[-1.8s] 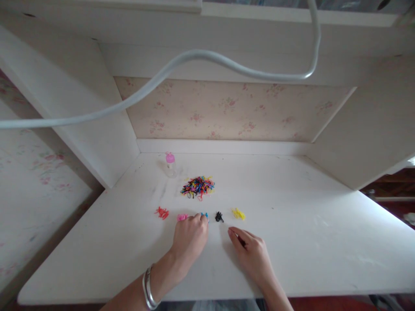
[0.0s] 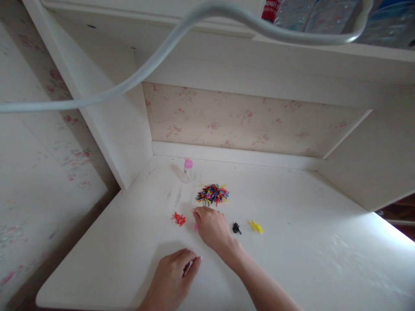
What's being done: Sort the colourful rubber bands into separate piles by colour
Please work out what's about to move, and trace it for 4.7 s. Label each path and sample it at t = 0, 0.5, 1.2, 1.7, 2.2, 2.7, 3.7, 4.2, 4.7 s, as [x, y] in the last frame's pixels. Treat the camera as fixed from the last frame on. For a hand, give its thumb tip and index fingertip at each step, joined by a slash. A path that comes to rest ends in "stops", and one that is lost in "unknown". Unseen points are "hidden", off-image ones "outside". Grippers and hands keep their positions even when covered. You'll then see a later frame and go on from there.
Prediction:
red rubber band: [193, 211] [183, 220] hidden hidden hidden hidden hidden hidden hidden
left hand: [198, 259]/[194, 273] [197, 260]/[197, 270] [200, 214]/[199, 216] [202, 201]/[200, 204] [202, 200]/[201, 203] [199, 209]/[198, 212] [193, 241]/[183, 258] [197, 243]/[187, 261] [198, 245]/[190, 262]
right hand: [198, 213]/[197, 218] [191, 225]/[188, 231] [253, 252]/[247, 253] [255, 253]/[247, 254] [254, 252]/[246, 254] [251, 252]/[244, 252] [243, 225]/[238, 228] [229, 208]/[227, 207] [230, 208]/[227, 213]

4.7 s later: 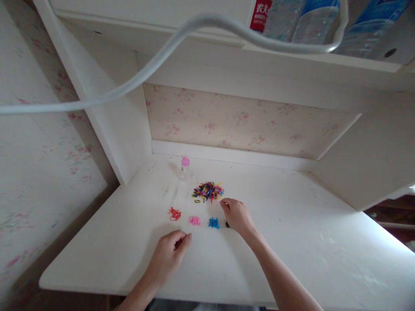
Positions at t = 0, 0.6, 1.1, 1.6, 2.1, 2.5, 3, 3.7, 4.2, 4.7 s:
pink rubber band: [220, 201] [195, 222] hidden hidden hidden hidden hidden hidden hidden hidden
red rubber band: hidden hidden [214, 199] [215, 200] [208, 199] [180, 213] hidden hidden hidden hidden
left hand: [191, 235]/[183, 251] [191, 235]/[186, 251] [205, 216]/[204, 221] [214, 200]/[210, 203] [206, 198]/[204, 200] [177, 207]/[177, 211] [175, 229]/[175, 229] [171, 231]/[170, 236] stops
right hand: [223, 203]/[221, 208] [201, 221]/[201, 230] [226, 237]/[220, 240] [233, 244]/[226, 248] [232, 245]/[225, 248] [228, 244]/[222, 246] [228, 229]/[224, 235] [221, 189]/[219, 188] [222, 188]/[220, 189] [220, 189]/[216, 187]

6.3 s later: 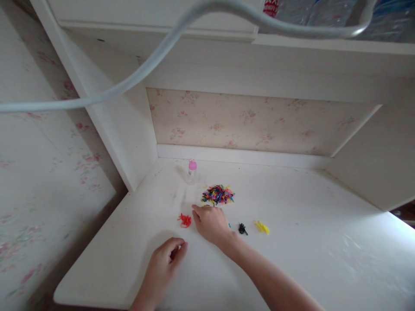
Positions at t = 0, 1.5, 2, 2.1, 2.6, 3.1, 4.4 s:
yellow rubber band: hidden [201, 199] [212, 198] [231, 205] [264, 223] hidden hidden
yellow rubber band: hidden hidden hidden hidden hidden [217, 207] [208, 206]
left hand: [186, 245]/[187, 250] [199, 197]/[197, 200] [212, 197]/[211, 200] [229, 204]/[227, 208] [265, 220]/[262, 224] [220, 228]/[220, 237] [188, 247]/[193, 247]
right hand: [196, 214]/[194, 216] [256, 255]/[247, 254] [256, 254]/[246, 254] [256, 254]/[246, 254] [257, 255]/[247, 255] [255, 254]/[246, 253] [212, 206]/[209, 207]

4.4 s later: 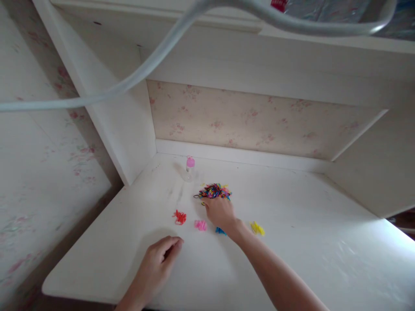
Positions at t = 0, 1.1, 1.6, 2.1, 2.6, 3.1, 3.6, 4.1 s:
yellow rubber band: [204, 204] [233, 206] [259, 228] hidden hidden hidden hidden hidden
black rubber band: hidden [206, 202] [206, 202] [206, 202] [205, 203] [213, 207] [241, 226] hidden
left hand: [181, 244]/[186, 244] [182, 245]/[187, 245] [184, 246]/[188, 243] [200, 226]/[199, 234] [207, 205]/[204, 207] [212, 211]/[210, 213] [238, 231]/[240, 233] [225, 228]/[225, 231]
right hand: [208, 204]/[204, 204] [238, 207]/[237, 211] [268, 230]/[262, 232] [272, 240]/[265, 241] stops

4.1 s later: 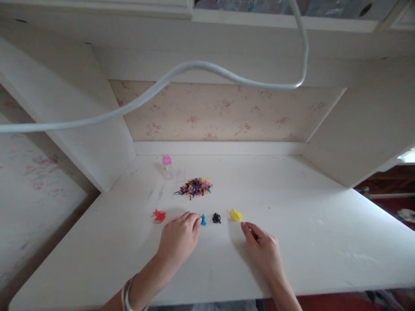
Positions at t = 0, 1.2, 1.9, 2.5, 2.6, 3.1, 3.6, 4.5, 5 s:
black rubber band: hidden [190, 196] [217, 206] hidden hidden hidden hidden hidden hidden
black rubber band: [176, 194] [176, 194] [176, 194] [176, 194] [176, 194] [176, 192] [175, 191] [218, 216] [219, 218]
left hand: [198, 220]/[200, 222] [156, 239]/[148, 252] [158, 238]/[151, 251] [161, 237]/[154, 249] [163, 232]/[157, 244] [172, 196]/[174, 193] [171, 193]/[173, 195] [214, 218]/[214, 221] [217, 220]/[215, 222]
right hand: [245, 224]/[241, 228] [189, 199]/[193, 203] [221, 208]/[220, 215] [226, 223]/[223, 227] [229, 226]/[226, 230] [232, 230]/[229, 233] stops

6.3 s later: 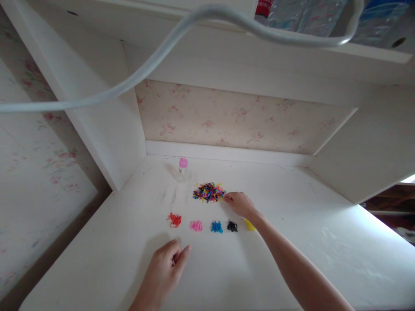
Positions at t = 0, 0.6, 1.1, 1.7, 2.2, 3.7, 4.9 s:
yellow rubber band: [223, 198] [249, 214] hidden hidden hidden hidden hidden
left hand: [188, 249]/[176, 266] [189, 250]/[177, 265] [194, 244]/[183, 260] [206, 201]/[202, 204] [201, 206]/[201, 208] [187, 246]/[189, 244] [188, 248]/[190, 246]
right hand: [227, 198]/[225, 200] [251, 210]/[248, 214] [270, 235]/[266, 235] [274, 245]/[267, 245] [273, 244]/[266, 245] [235, 218]/[231, 222] [236, 202]/[233, 207]

